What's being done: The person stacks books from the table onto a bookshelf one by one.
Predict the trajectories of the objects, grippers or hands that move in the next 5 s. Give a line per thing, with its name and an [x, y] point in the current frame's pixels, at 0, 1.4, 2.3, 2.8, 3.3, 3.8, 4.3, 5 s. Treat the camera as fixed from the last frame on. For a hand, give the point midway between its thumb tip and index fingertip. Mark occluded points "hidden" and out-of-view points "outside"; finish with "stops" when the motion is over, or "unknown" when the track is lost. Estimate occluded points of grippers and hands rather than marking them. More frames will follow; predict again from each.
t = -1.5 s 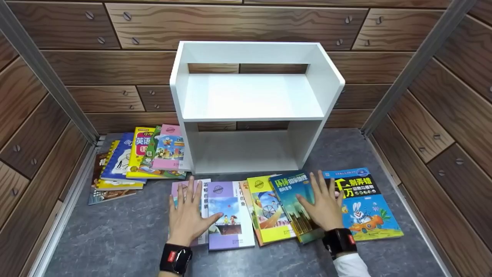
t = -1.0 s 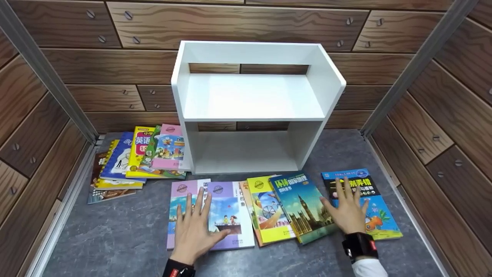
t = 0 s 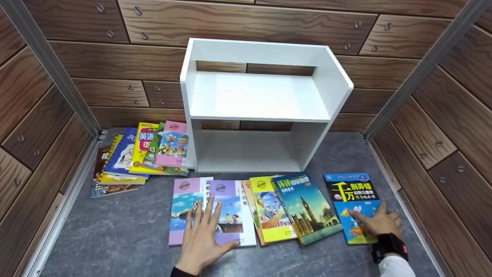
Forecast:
blue book with rabbit cover: [357, 207] [367, 198] [344, 189] [294, 201] [266, 217] [261, 219] [257, 208] [249, 187]
right hand: [371, 208] [393, 196] [369, 188] [319, 194] [290, 207] [280, 209] [299, 191] [304, 191]

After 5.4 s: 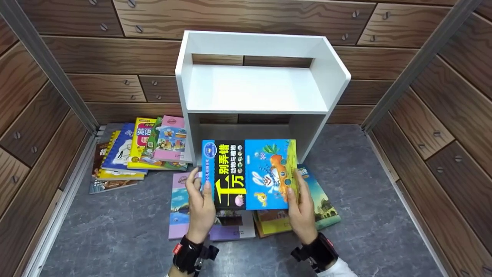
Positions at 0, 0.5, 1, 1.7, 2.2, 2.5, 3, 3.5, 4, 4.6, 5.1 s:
blue book with rabbit cover: [249, 175] [253, 156] [259, 131] [258, 105] [258, 98] [258, 94] [257, 88] stops
left hand: [212, 178] [218, 162] [231, 146] [232, 121] [235, 114] [235, 109] [230, 104] [231, 103] [230, 104] [226, 125] [227, 151]
right hand: [298, 181] [294, 177] [304, 153] [298, 122] [295, 115] [293, 113] [293, 106] [293, 104] [297, 103] [306, 114] [310, 142]

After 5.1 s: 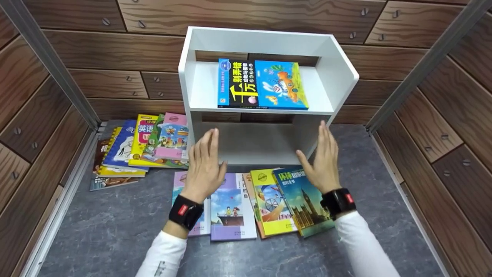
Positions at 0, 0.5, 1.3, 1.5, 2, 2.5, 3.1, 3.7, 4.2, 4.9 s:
teal book with Big Ben cover: [306, 202] [304, 199] [312, 196] [314, 195] [315, 194] [296, 177] [265, 192] [260, 193] [257, 191] [257, 188]
left hand: [230, 150] [235, 186] [238, 203] [237, 203] [237, 202] [239, 196] [239, 177] [242, 181] [236, 181] [234, 177]
right hand: [315, 143] [304, 186] [301, 198] [303, 196] [312, 196] [306, 192] [278, 206] [265, 215] [301, 184] [298, 186]

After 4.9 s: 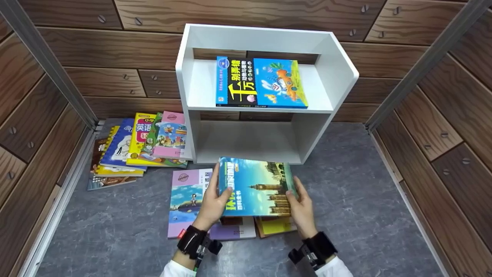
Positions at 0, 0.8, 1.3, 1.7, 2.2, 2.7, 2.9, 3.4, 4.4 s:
teal book with Big Ben cover: [256, 187] [256, 174] [254, 161] [254, 155] [251, 150] [250, 149] [250, 148] [250, 145] [250, 143]
left hand: [233, 176] [242, 181] [241, 172] [243, 165] [241, 161] [239, 167] [237, 162] [234, 162] [233, 157]
right hand: [297, 185] [283, 187] [279, 174] [278, 166] [275, 161] stops

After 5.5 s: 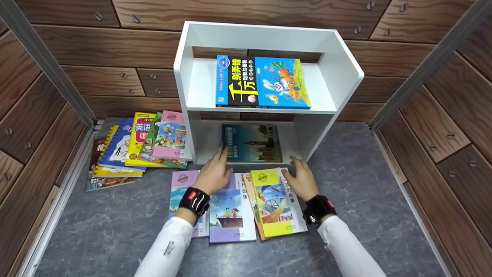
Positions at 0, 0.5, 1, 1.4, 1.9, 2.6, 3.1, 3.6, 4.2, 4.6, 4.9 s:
yellow book with Ferris wheel cover: [278, 202] [278, 202] [278, 202] [278, 200] [285, 194] [284, 191] [270, 202] [266, 207] [261, 189] [259, 180] [261, 175]
left hand: [237, 161] [235, 188] [233, 210] [236, 211] [235, 210] [236, 197] [253, 183] [255, 185] [241, 178] [234, 175] [236, 174]
right hand: [292, 165] [298, 191] [295, 203] [296, 203] [303, 197] [306, 187] [296, 195] [287, 197] [299, 191] [303, 188] [301, 187]

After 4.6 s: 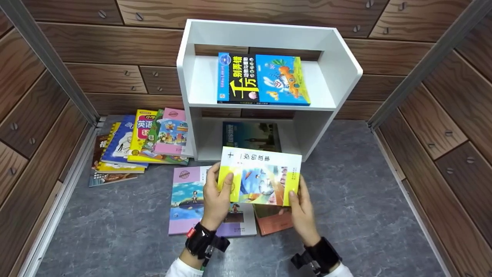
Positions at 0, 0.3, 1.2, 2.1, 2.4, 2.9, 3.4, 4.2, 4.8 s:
yellow book with Ferris wheel cover: [260, 176] [261, 171] [269, 147] [269, 97] [267, 90] [265, 86] [264, 83] stops
left hand: [235, 171] [237, 170] [247, 158] [249, 109] [248, 100] [246, 97] [241, 95] stops
right hand: [302, 184] [301, 182] [308, 162] [306, 114] [304, 106] [304, 102] [301, 99] [300, 98] [307, 101]

